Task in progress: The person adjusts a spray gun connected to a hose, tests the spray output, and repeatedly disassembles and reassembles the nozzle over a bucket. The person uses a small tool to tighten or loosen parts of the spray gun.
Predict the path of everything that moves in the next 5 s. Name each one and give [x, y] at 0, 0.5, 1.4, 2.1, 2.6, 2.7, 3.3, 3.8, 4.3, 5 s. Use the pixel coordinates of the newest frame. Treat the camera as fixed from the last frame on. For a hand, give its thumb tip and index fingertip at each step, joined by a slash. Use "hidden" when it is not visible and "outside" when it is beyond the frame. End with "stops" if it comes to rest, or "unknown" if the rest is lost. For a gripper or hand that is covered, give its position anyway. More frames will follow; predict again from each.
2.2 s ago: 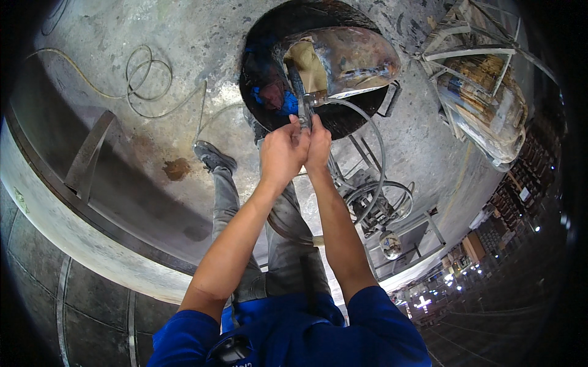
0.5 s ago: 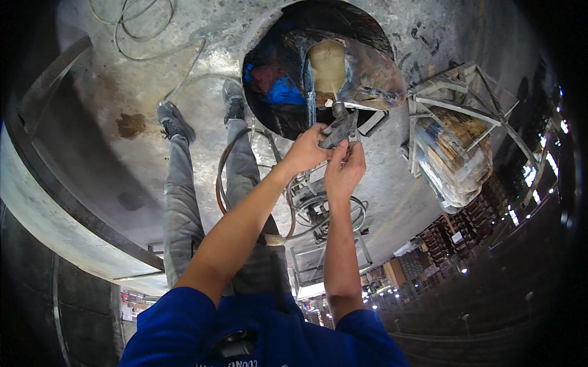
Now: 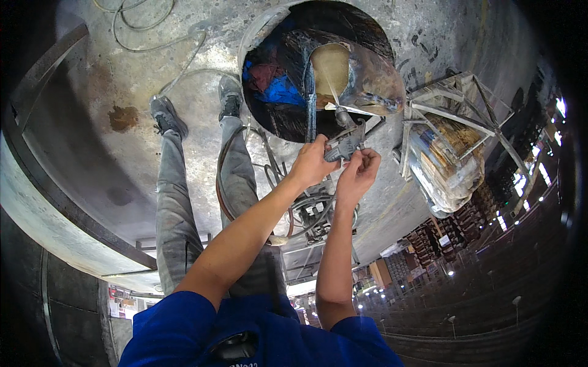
metal spray gun: [345, 140] [349, 136] [357, 126] [354, 119] [357, 123] [351, 125] [347, 127] [346, 127] [340, 127] [337, 119]
left hand: [339, 163]/[326, 141] [329, 165]/[322, 128] [334, 165]/[328, 137] [336, 165]/[330, 157] [334, 169]/[327, 154] [330, 169]/[324, 151] [323, 170]/[316, 142] [323, 167]/[316, 142] [317, 167]/[314, 151] [332, 150]/[317, 127]
right hand: [355, 151]/[358, 152] [344, 137]/[362, 135] [349, 129]/[368, 132] [347, 121]/[366, 120] [347, 122]/[364, 121] [337, 123]/[343, 127] [345, 122]/[328, 128] [343, 119]/[328, 130] [344, 141]/[348, 145] [342, 129]/[344, 137]

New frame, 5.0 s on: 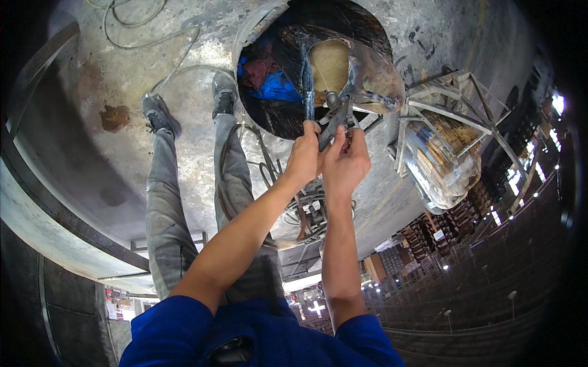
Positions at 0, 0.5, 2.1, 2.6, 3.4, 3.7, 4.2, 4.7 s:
metal spray gun: [336, 117] [337, 119] [296, 107] [295, 105] [294, 108] [291, 104] stops
gray spray gun hose: [281, 245] [274, 246] [254, 250] [258, 246] [256, 250] [257, 246] stops
left hand: [330, 149]/[315, 126] [326, 150]/[316, 127] [282, 119]/[270, 124] [288, 114]/[274, 126] [286, 119]/[269, 131] [283, 112]/[269, 128] stops
right hand: [342, 128]/[344, 136] [339, 128]/[341, 146] [275, 124]/[289, 120] [278, 124]/[292, 119] [275, 125]/[291, 121] [276, 120]/[289, 118] stops

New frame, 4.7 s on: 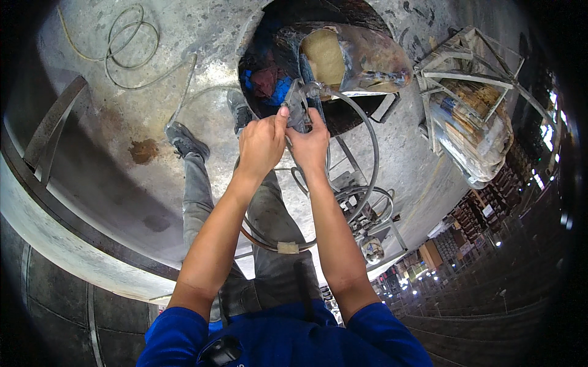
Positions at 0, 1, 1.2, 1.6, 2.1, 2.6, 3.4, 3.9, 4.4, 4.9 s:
metal spray gun: [297, 103] [299, 103] [299, 103] [302, 105] [303, 104] [311, 102] stops
small metal knob: hidden hidden hidden hidden hidden [295, 116] [295, 110] [294, 111] [269, 123] [289, 120]
left hand: [289, 113]/[279, 132] [289, 118]/[276, 131] [289, 115]/[275, 133] [288, 124]/[282, 129] [291, 121]/[285, 123] [291, 121]/[289, 122] [291, 111]/[297, 107] [292, 115]/[297, 108] [283, 121]/[280, 100] [303, 122]/[283, 116]
right hand: [285, 124]/[298, 116] [286, 126]/[298, 118] [287, 125]/[300, 115] [288, 127]/[303, 119] [289, 123]/[302, 117] [296, 117]/[308, 115] [290, 120]/[301, 117] [289, 118]/[299, 113] [288, 118]/[301, 118] [292, 122]/[300, 118]

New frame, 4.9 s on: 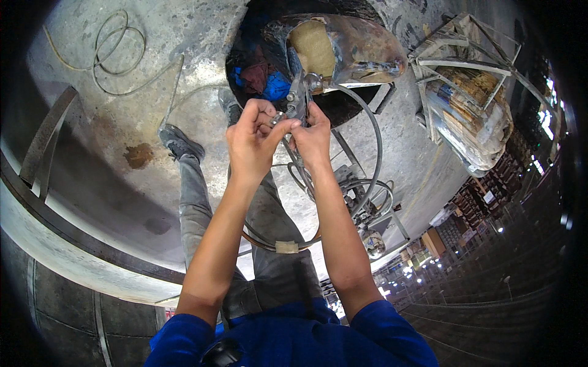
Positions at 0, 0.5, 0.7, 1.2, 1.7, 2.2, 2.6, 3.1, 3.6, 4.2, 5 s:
metal spray gun: [299, 98] [299, 98] [301, 98] [319, 100] [320, 103] [332, 103] [332, 104] [328, 105] [327, 108] [326, 111] [327, 115]
gray spray gun hose: [287, 247] [291, 246] [291, 246] [316, 237] [312, 231] stops
small metal knob: [277, 118] [289, 113] hidden hidden hidden hidden hidden hidden hidden hidden hidden
left hand: [292, 119]/[272, 115] [308, 118]/[282, 110] [284, 105]/[268, 101] [307, 131]/[320, 135] [309, 124]/[318, 141] [322, 126]/[321, 145] [318, 127]/[318, 147] [316, 130]/[315, 151] [316, 133]/[315, 153] [315, 138]/[313, 155] [313, 140]/[309, 159]
right hand: [283, 119]/[291, 115] [290, 122]/[294, 112] [285, 114]/[290, 110] [304, 113]/[307, 122] [335, 121]/[339, 115] [352, 119]/[350, 118] [345, 124]/[350, 120] [346, 118]/[347, 136] [341, 123]/[343, 143] [350, 129]/[342, 143] [345, 126]/[336, 143]

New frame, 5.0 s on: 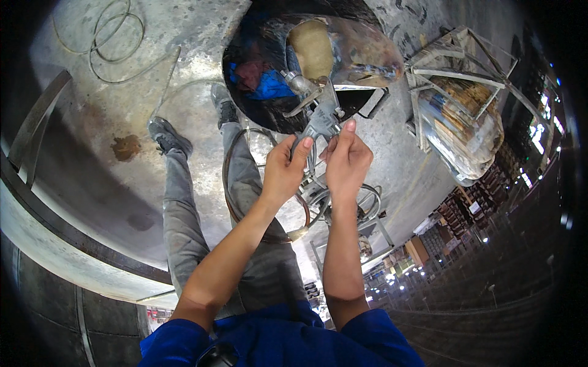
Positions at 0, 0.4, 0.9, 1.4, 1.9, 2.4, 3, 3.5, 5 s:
metal spray gun: [322, 114] [316, 113] [314, 111] [315, 112] [322, 109] [330, 106] [332, 108] [341, 150] outside
gray spray gun hose: [298, 233] [296, 235] [295, 236] [295, 238] [293, 241] [285, 243] [287, 243] [282, 278] outside
left hand: [307, 138]/[301, 158] [303, 140]/[298, 160] [303, 138]/[299, 158] [303, 139]/[299, 160] [305, 135]/[310, 153] [303, 130]/[313, 135] [308, 135]/[318, 138] [285, 205]/[294, 194] outside
right hand: [340, 125]/[330, 143] [333, 123]/[328, 141] [335, 122]/[329, 140] [331, 125]/[329, 141] [333, 117]/[319, 124] [319, 98]/[305, 111] [321, 100]/[308, 114] [361, 153]/[281, 143] outside

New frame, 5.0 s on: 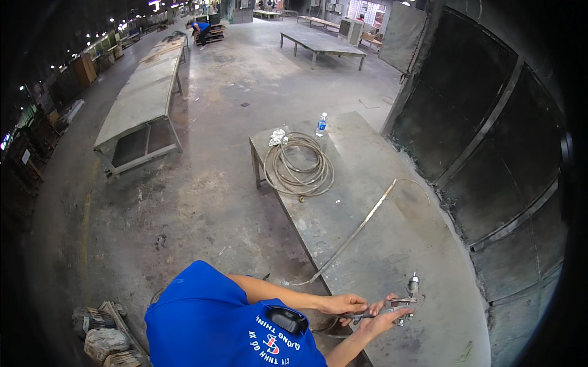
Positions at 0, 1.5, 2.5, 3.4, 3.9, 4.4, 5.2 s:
metal spray gun: [402, 301] [292, 168] [392, 163] [360, 65] [370, 34] [379, 22] [381, 35]
gray spray gun hose: [326, 328] [239, 225] [381, 194] [274, 84] [271, 94] [270, 96] [269, 106]
left hand: [365, 306]/[365, 313] [278, 201]/[283, 192] [371, 183]/[377, 183] [303, 68]/[313, 63] [295, 36]/[302, 33] [302, 26]/[307, 20] [299, 37]/[309, 31]
right hand: [413, 311]/[398, 296] [289, 193]/[307, 188] [371, 174]/[391, 176] [338, 77]/[361, 77] [336, 61]/[355, 56] [342, 34]/[363, 53] [340, 47]/[364, 60]

